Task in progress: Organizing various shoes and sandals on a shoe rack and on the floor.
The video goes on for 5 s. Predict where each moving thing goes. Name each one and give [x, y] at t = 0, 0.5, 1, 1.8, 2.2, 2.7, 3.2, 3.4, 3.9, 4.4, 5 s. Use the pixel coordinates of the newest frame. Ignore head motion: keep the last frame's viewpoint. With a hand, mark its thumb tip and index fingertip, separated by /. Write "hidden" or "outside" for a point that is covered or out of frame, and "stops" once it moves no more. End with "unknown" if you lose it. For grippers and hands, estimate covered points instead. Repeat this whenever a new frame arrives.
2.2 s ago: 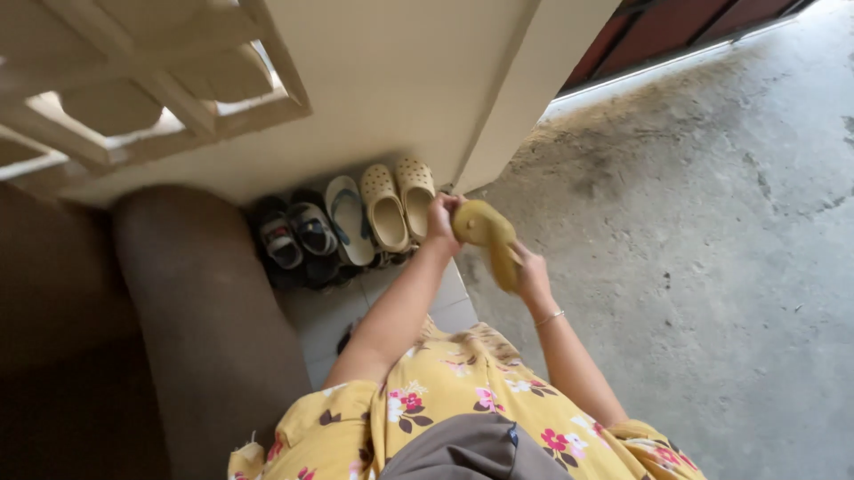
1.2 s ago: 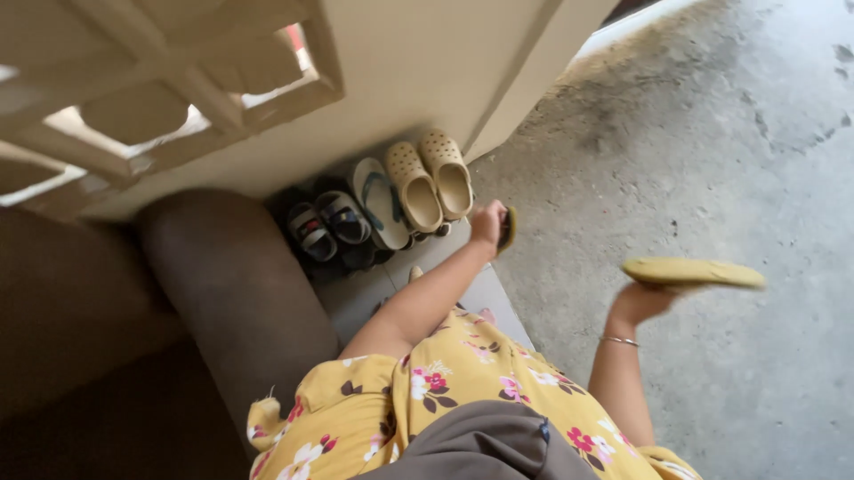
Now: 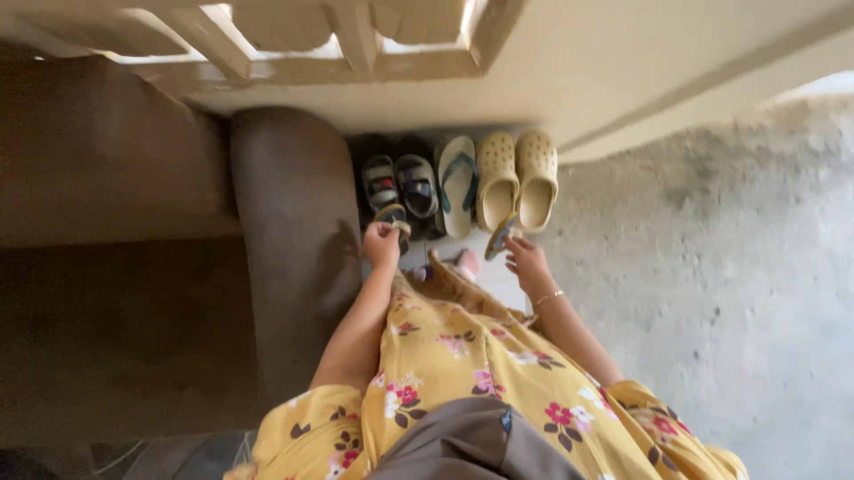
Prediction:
small navy flip-flop with yellow sole: [392, 223] [374, 163] [366, 142] [476, 202] [518, 244] [537, 248] [557, 265] [557, 257] [546, 239] [550, 240] [547, 230]
small navy flip-flop with yellow sole: [500, 236] [493, 204] [433, 171] [505, 196] [547, 247] [568, 254] [589, 266] [588, 257] [577, 236] [580, 237] [577, 224]
pair of small grey and navy sandals: [399, 185] [399, 185] [399, 185] [399, 185] [399, 185] [399, 185] [399, 185] [399, 185] [399, 185] [418, 175] [423, 159]
left hand: [397, 227]/[389, 227] [377, 152]/[369, 146] [372, 148]/[347, 148] [441, 196]/[439, 194] [451, 183]/[454, 177] [466, 194]/[463, 196] [480, 199]/[464, 205] [482, 198]/[470, 203] [471, 201]/[468, 191] [448, 208]/[446, 202] [456, 191]/[433, 180]
right hand: [506, 242]/[503, 242] [496, 200]/[491, 202] [439, 164]/[434, 168] [478, 200]/[493, 200] [518, 247]/[534, 253] [540, 252]/[555, 259] [560, 270]/[576, 276] [561, 263]/[577, 268] [551, 244]/[566, 245] [553, 244]/[567, 247] [548, 235]/[564, 236]

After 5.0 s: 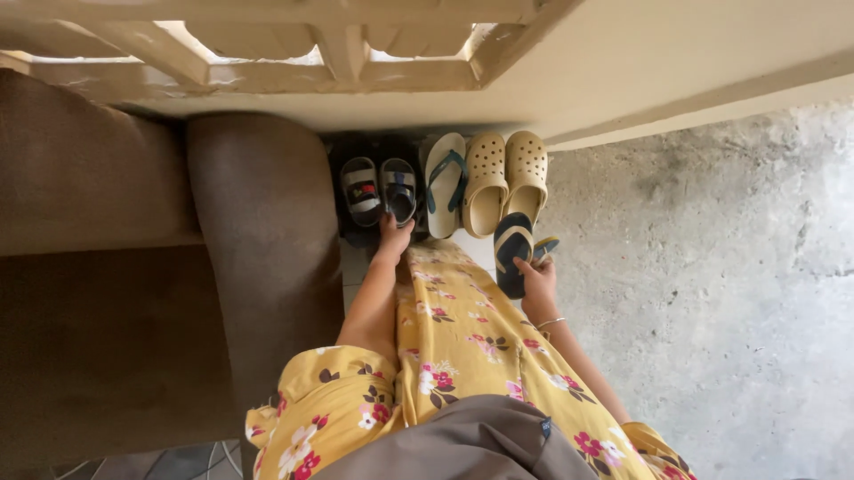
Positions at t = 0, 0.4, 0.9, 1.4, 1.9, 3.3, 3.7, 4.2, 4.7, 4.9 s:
small navy flip-flop with yellow sole: [514, 252] [513, 260] [524, 266] [492, 231] [506, 232] [534, 250] [541, 256] [534, 247] [471, 215] [428, 212]
small navy flip-flop with yellow sole: [544, 248] [544, 258] [555, 265] [528, 216] hidden [562, 233] [572, 239] [565, 230] [500, 200] [452, 188]
white flip-flop with teal straps: [444, 184] [440, 185] [426, 182] [384, 184] [412, 188] [425, 187] [419, 175] [426, 170] [398, 185] [349, 198]
white flip-flop with teal straps: hidden hidden [460, 181] [460, 181] [460, 181] hidden hidden [402, 143] [370, 112] [315, 106]
left hand: [418, 209]/[393, 194] [437, 206]/[428, 191] [437, 214]/[430, 197] [400, 218]/[398, 203] [413, 201]/[414, 200] [409, 190]/[409, 184] [419, 179]/[396, 162] [432, 177]/[410, 169] [377, 180]/[377, 170] [332, 197]/[329, 178]
right hand: [515, 258]/[531, 259] [517, 265]/[532, 265] [527, 271]/[541, 272] [508, 234]/[517, 233] [521, 236]/[515, 225] [549, 251]/[543, 245] [557, 258]/[551, 253] [551, 250]/[545, 244] [484, 217]/[480, 217] [438, 206]/[443, 205]

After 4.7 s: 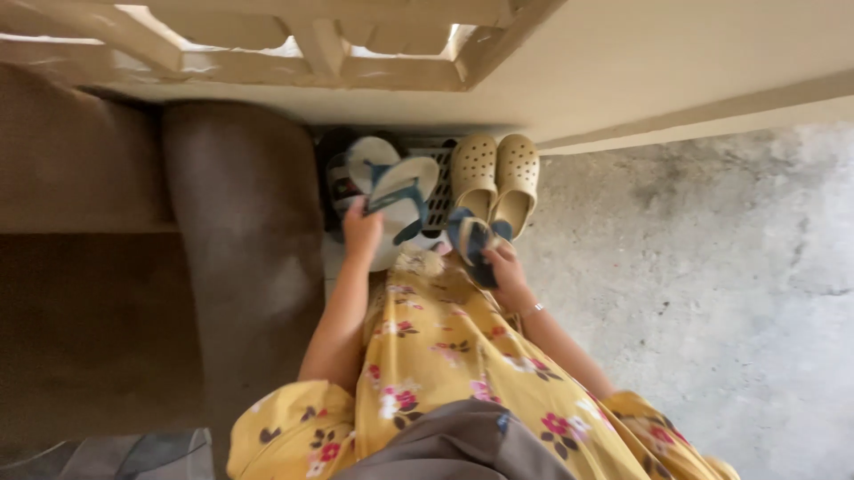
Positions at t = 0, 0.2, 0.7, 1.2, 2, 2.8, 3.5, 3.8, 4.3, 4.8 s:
small navy flip-flop with yellow sole: [471, 245] [429, 238] [416, 223] [412, 207] hidden hidden [445, 170] stops
small navy flip-flop with yellow sole: [500, 232] [453, 215] [420, 173] [418, 167] [425, 182] [427, 171] [419, 170] [424, 171] [422, 181] [423, 180]
white flip-flop with teal straps: [400, 207] [351, 219] [306, 206] [311, 196] [321, 188] [320, 182] [323, 181] [315, 188] [327, 183] [324, 184]
white flip-flop with teal straps: [372, 173] [318, 177] [245, 120] [268, 85] [321, 65] [323, 50] [325, 45] [314, 59] [336, 47] [331, 49]
left hand: [379, 209]/[379, 198] [333, 227]/[331, 208] [287, 212]/[288, 192] [292, 207]/[290, 179] [304, 198]/[300, 172] [303, 195]/[298, 169] [306, 193]/[300, 167] [299, 201]/[292, 175] [311, 195]/[304, 169] [309, 193]/[303, 166]
right hand: [484, 249]/[480, 248] [439, 233]/[444, 232] [422, 226]/[431, 214] [423, 215]/[430, 208] [455, 192]/[473, 192] [424, 194]/[444, 173] [420, 207]/[421, 198] [417, 217]/[421, 206] [433, 208]/[437, 203] [434, 208]/[446, 197]

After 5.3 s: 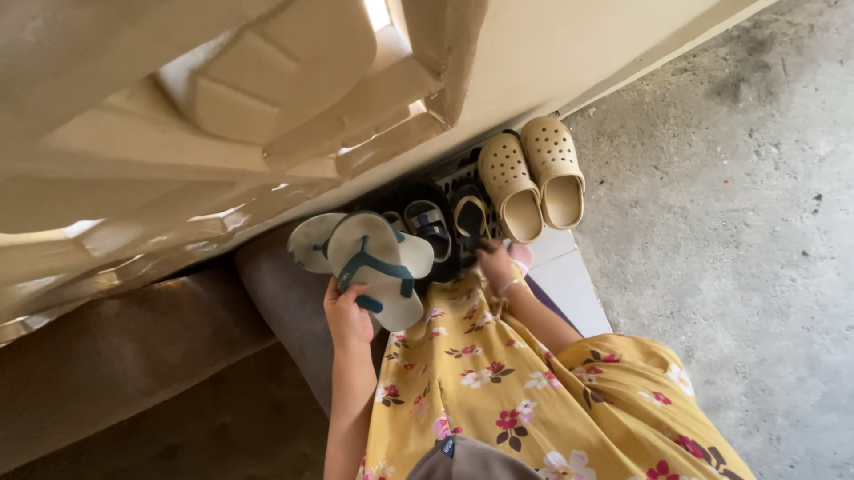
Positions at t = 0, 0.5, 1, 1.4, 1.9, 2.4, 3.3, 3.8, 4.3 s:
small navy flip-flop with yellow sole: [470, 220] [470, 216] [461, 202] [468, 198] [456, 223] [442, 255] [450, 224] [441, 225] [431, 203]
white flip-flop with teal straps: [374, 271] [367, 280] [369, 280] [377, 276] [447, 277] [557, 303] [600, 343] [580, 321] [580, 315]
white flip-flop with teal straps: [318, 244] [311, 258] [312, 256] [318, 254] [400, 246] [537, 254] [638, 317] [618, 294] [618, 290]
pair of small grey and navy sandals: [416, 228] [416, 228] [416, 228] [416, 228] [416, 228] [416, 228] [416, 228] [416, 228] [373, 244]
left hand: [361, 284]/[349, 262] [355, 295]/[343, 275] [357, 295]/[345, 273] [362, 292]/[350, 269] [429, 288]/[423, 268] [537, 293]/[540, 274] [452, 244]/[446, 224] [442, 242]/[435, 231] [391, 263]/[375, 255]
right hand: [480, 246]/[485, 234] [472, 236]/[472, 217] [462, 225]/[467, 208] [470, 217]/[469, 201] [479, 295]/[476, 248] [551, 330]/[556, 300] [603, 351]/[605, 347] [585, 332]/[588, 329] [584, 325]/[585, 322]

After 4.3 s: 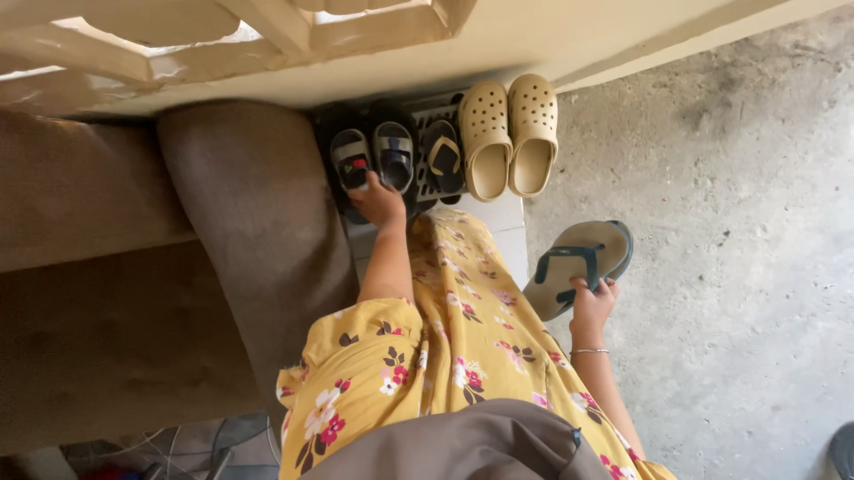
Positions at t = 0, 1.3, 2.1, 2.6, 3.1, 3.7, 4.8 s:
white flip-flop with teal straps: [574, 268] [521, 249] [355, 163] [365, 170] [334, 141] [335, 145] [369, 122]
white flip-flop with teal straps: [622, 244] [552, 209] [316, 161] [327, 164] [326, 136] stops
pair of small grey and navy sandals: [372, 159] [377, 235] [234, 252] [232, 239] [259, 212] [245, 201] [244, 208]
left hand: [387, 182]/[373, 171] [369, 264]/[359, 259] [199, 292]/[191, 277] [192, 274]/[184, 260] [210, 237]/[209, 221] [204, 219]/[208, 210] [204, 230]/[207, 222]
right hand: [575, 278]/[577, 276] [530, 249]/[531, 246] [366, 164]/[368, 159] [371, 174]/[375, 171] [341, 146]/[343, 136] [343, 146]/[340, 139] [343, 145]/[356, 123]

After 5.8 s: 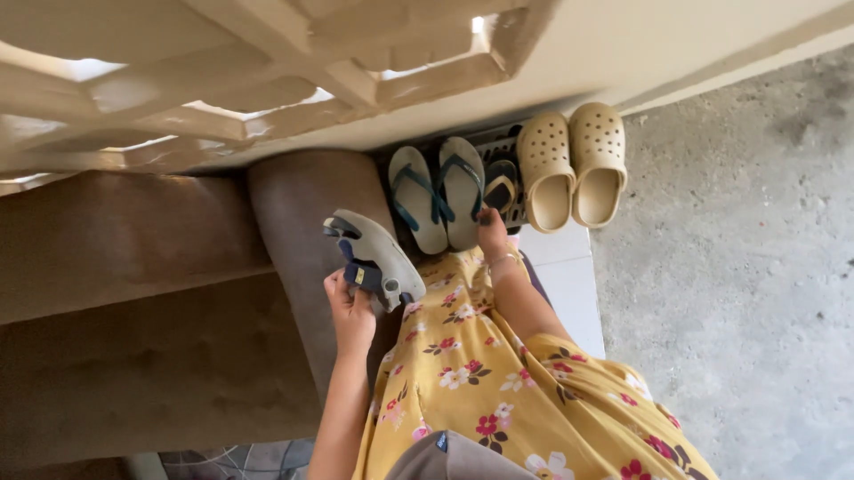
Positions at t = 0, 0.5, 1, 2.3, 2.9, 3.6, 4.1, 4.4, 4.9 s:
small navy flip-flop with yellow sole: [500, 188] [500, 188] [500, 188] [500, 188] [500, 188] [500, 188] [500, 188] [519, 169] [503, 189]
white flip-flop with teal straps: [460, 191] [460, 191] [460, 191] [460, 191] [460, 191] [497, 166] [484, 164] [479, 154] [479, 154]
white flip-flop with teal straps: [416, 199] [416, 199] [416, 199] [416, 199] [448, 176] stops
pair of small grey and navy sandals: [375, 259] [477, 218] [607, 200] [653, 238] [687, 249] [689, 253] [683, 258] [686, 261] [681, 254]
left hand: [363, 279]/[364, 271] [469, 243]/[459, 233] [597, 230]/[586, 218] [520, 203]/[512, 201] [460, 213]/[463, 219] [486, 173]/[480, 166] [484, 176]/[475, 166] [524, 186]/[524, 174] [496, 177]/[488, 167]
right hand: [477, 220]/[478, 211] [534, 231]/[529, 208] [627, 234]/[645, 201] [660, 251]/[662, 248] [692, 259]/[691, 259] [691, 263]/[689, 262] [685, 270]/[683, 270] [689, 272]/[686, 274] [682, 264]/[681, 264]

